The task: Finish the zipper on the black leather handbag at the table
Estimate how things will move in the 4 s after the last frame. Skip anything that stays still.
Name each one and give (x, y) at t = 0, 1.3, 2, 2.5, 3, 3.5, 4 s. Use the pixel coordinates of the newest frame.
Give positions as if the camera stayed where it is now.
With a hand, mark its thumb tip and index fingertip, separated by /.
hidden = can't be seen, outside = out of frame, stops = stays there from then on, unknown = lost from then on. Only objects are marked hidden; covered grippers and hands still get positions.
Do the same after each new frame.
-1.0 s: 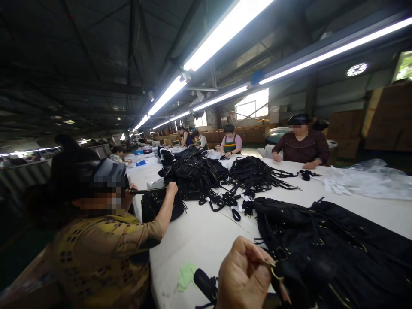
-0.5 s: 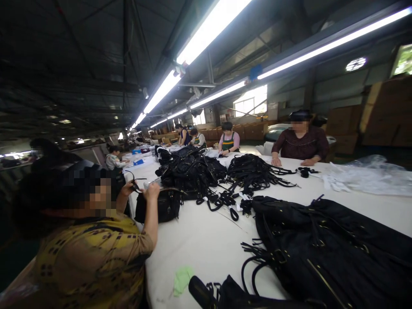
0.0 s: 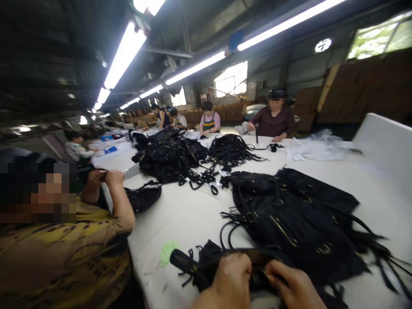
black leather handbag with gold zipper: (248, 270) (246, 286) (246, 289) (246, 290) stops
left hand: (248, 276)/(249, 279) (259, 275)/(259, 282) (258, 302)/(267, 293) outside/(267, 308) unknown

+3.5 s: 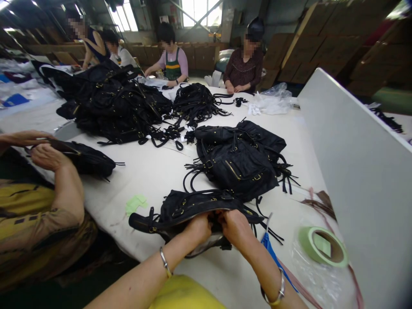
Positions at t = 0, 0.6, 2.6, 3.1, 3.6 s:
right hand: (226, 222)/(217, 215) (229, 223)/(218, 219) (226, 226)/(221, 227) (227, 229)/(221, 229) (226, 230)/(215, 221)

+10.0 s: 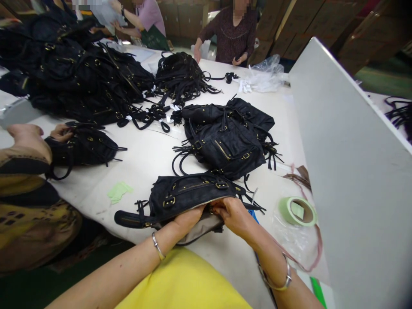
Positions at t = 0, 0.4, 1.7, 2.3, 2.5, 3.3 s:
right hand: (220, 211)/(212, 210) (226, 215)/(217, 212) (223, 214)/(219, 212) (222, 214)/(220, 216) stops

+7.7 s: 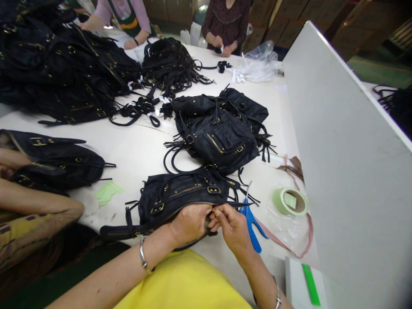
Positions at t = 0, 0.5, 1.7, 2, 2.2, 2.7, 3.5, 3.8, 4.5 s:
black leather handbag with gold zipper: (184, 200) (184, 200) (185, 199) (185, 200) (186, 200) (182, 203) (179, 212) (180, 209) (179, 193)
right hand: (215, 209)/(213, 215) (214, 209)/(213, 217) (214, 209)/(213, 218) (213, 208)/(212, 215) (213, 210)/(211, 215) (211, 214)/(211, 221) (229, 220)/(225, 210) (223, 219)/(227, 219) (239, 184)/(235, 194)

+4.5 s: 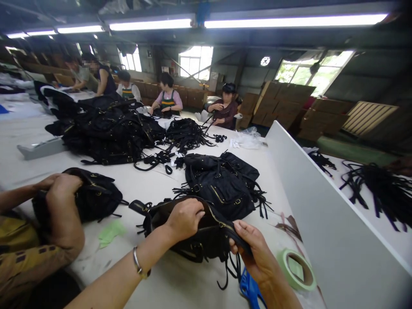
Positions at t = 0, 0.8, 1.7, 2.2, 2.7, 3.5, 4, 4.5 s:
black leather handbag with gold zipper: (192, 228) (189, 229) (191, 233) (193, 234) (192, 231) (191, 234) (192, 235) (191, 237)
left hand: (203, 212)/(205, 212) (217, 220)/(213, 227) (209, 228)/(214, 226) (210, 230)/(211, 235) (209, 229)/(210, 238) (214, 226)/(213, 234) (219, 231)/(220, 234) (220, 237)/(220, 241)
right hand: (235, 222)/(233, 233) (234, 228)/(232, 235) (233, 237)/(229, 248) (232, 239)/(228, 249) (232, 236)/(228, 246) (235, 243)/(232, 253) (231, 239)/(225, 239) (225, 240)/(223, 249)

